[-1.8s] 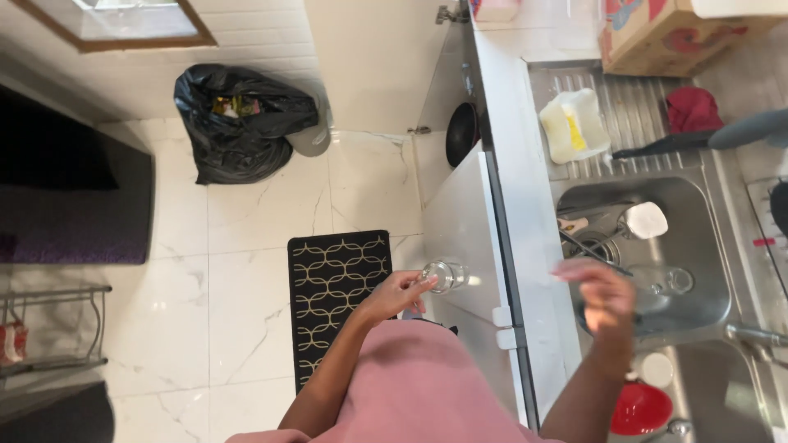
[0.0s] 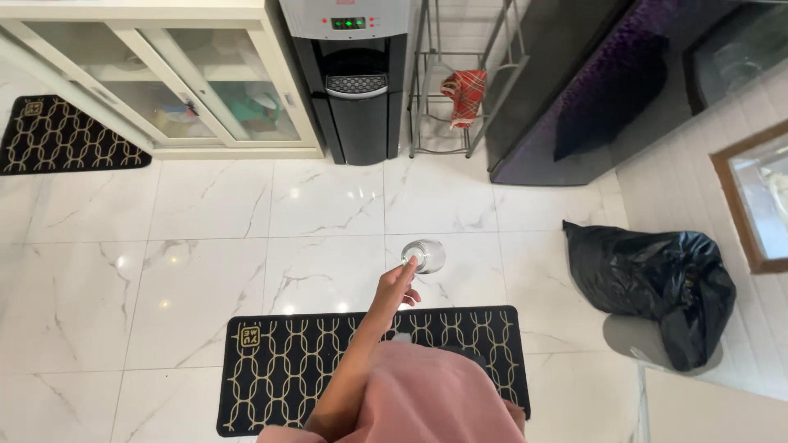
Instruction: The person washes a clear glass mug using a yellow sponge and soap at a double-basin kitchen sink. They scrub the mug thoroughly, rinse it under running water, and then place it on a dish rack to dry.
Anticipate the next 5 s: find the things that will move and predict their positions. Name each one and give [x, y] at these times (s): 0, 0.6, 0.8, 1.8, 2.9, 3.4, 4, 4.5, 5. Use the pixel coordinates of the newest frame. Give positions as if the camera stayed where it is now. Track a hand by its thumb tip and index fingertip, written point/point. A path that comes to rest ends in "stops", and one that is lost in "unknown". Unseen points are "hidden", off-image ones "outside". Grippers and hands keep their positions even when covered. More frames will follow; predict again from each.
small clear glass mug: [424, 256] [358, 185] [341, 137] [284, 74] [369, 261] [459, 439] outside outside outside
left hand: [413, 261]/[412, 283] [346, 189]/[355, 212] [329, 143]/[342, 168] [254, 79]/[269, 99] [375, 253]/[357, 243] [475, 423]/[459, 388] outside outside outside

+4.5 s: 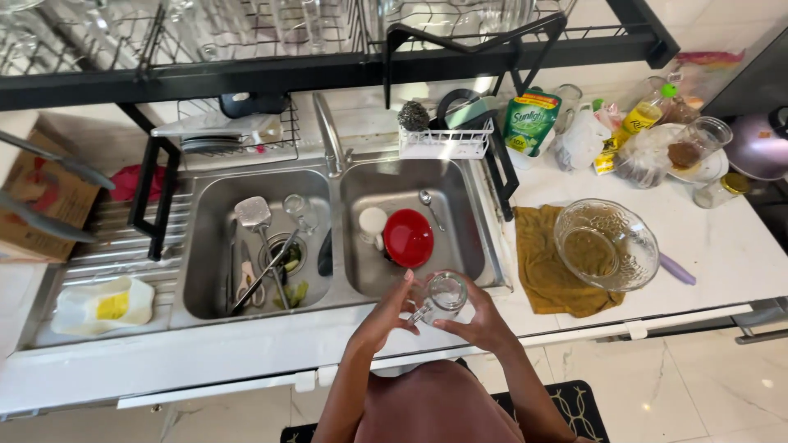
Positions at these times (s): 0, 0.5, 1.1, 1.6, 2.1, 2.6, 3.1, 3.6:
small clear glass mug: [442, 297] [434, 244] [558, 190] outside outside outside outside outside
left hand: [405, 274]/[417, 287] [430, 234]/[423, 223] [401, 228]/[400, 214] [396, 255]/[388, 246] [393, 262]/[388, 249] stops
right hand: [432, 327]/[437, 277] [456, 260]/[450, 231] [553, 207]/[583, 170] [642, 7]/outside outside [574, 11]/outside [566, 4]/outside [560, 1]/outside

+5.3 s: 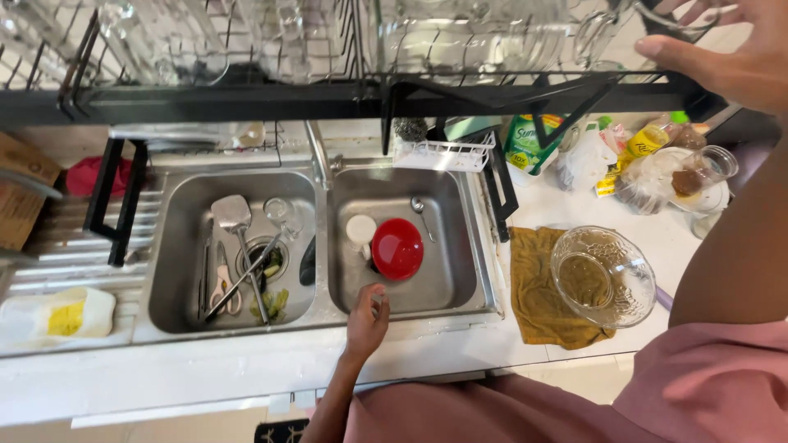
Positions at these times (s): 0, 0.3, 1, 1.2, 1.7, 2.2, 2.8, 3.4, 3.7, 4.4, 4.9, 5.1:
tall clear glass mug: [281, 217] [281, 217] [281, 217] [273, 214] [248, 212] [246, 249] [206, 310] outside outside outside outside outside
yellow sponge: [65, 317] [65, 317] [65, 317] [65, 317] [65, 317] [65, 317] [65, 317] [65, 317] [65, 317] [47, 375] [37, 387] [53, 381]
left hand: [387, 301]/[382, 288] [380, 295]/[375, 284] [175, 385]/[180, 378] outside outside outside [144, 407]/[133, 381] outside outside outside outside outside

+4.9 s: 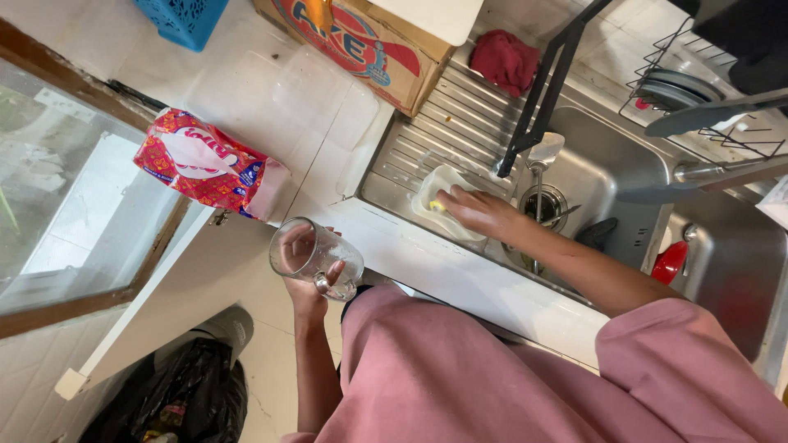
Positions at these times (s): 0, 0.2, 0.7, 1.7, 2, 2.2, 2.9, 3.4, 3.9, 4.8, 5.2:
tall clear glass mug: [316, 257] [316, 258] [320, 261] [480, 277] [671, 304] [781, 328] outside outside [783, 312] [698, 273] [683, 277]
yellow sponge: [441, 203] [450, 205] [448, 206] [733, 259] [782, 285] outside outside outside [758, 285] [709, 310] [684, 317]
left hand: [345, 264]/[308, 227] [345, 263]/[309, 227] [347, 267]/[311, 231] [500, 294]/[472, 240] [674, 339]/[660, 280] [765, 357]/[759, 297] [775, 336]/[783, 280] [773, 337]/[783, 282] [767, 332]/[766, 279] [685, 251]/[697, 260] [665, 249]/[687, 258]
right hand: [460, 211]/[443, 198] [458, 213]/[455, 202] [460, 211]/[456, 207] [773, 242]/[752, 261] outside outside outside outside outside/[773, 302] [747, 319]/[739, 302] [717, 320]/[707, 308]

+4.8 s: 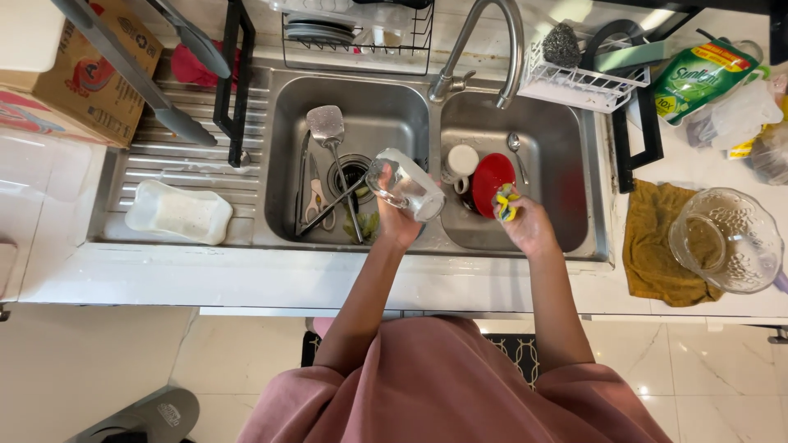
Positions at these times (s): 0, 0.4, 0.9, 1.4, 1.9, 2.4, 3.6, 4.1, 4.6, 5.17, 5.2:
tall clear glass mug: [406, 186] [399, 195] [377, 195] [355, 193] [342, 214] [323, 228] [321, 209] [316, 210] [317, 212] stops
yellow sponge: [505, 203] [491, 219] [498, 214] [465, 193] [343, 227] [338, 227] [332, 219] [330, 218] [329, 220] [311, 218] [310, 215]
left hand: [381, 172]/[418, 171] [370, 178]/[407, 173] [367, 180]/[371, 188] [386, 206]/[336, 181] [350, 241]/[327, 186] [330, 255]/[314, 180] [288, 176]/[300, 181] [295, 183]/[297, 178] [290, 176]/[300, 173] [301, 172]/[311, 177] [298, 172]/[308, 175]
right hand: [513, 201]/[510, 186] [497, 212]/[493, 204] [498, 211]/[494, 209] [465, 192]/[469, 191] [347, 235]/[341, 219] [320, 244]/[331, 220] [316, 225]/[319, 216] [317, 224]/[324, 208] [326, 213]/[325, 204] [341, 190]/[311, 197] [346, 190]/[311, 196]

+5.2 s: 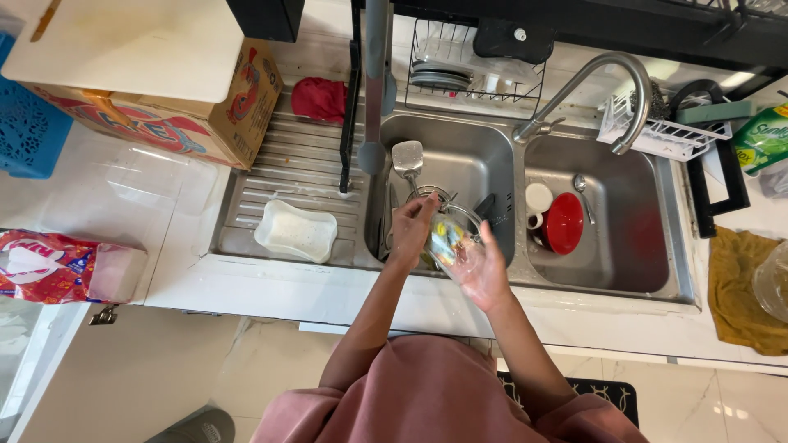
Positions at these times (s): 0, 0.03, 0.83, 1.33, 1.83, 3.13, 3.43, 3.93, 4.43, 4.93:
tall clear glass mug: [451, 241] [451, 240] [453, 243] [455, 242] [480, 250] [602, 268] [635, 264] [624, 264] [617, 260] [616, 261]
yellow sponge: [447, 241] [446, 238] [462, 252] [463, 250] [483, 255] [608, 280] [620, 257] [630, 270] [618, 268] [627, 271]
left hand: [433, 198]/[439, 203] [432, 197]/[439, 201] [443, 211]/[443, 208] [444, 206]/[449, 206] [457, 203]/[468, 215] [587, 220]/[589, 225] [595, 218]/[603, 226] [611, 231]/[603, 230] [597, 218]/[585, 235] [570, 222]/[572, 228]
right hand: [485, 217]/[444, 221] [489, 217]/[445, 221] [462, 249]/[455, 238] [479, 235]/[461, 233] [480, 257]/[477, 245] [612, 277]/[594, 257] [685, 240]/[621, 241] [639, 260]/[616, 253] [631, 255]/[606, 248] [657, 256]/[616, 246]

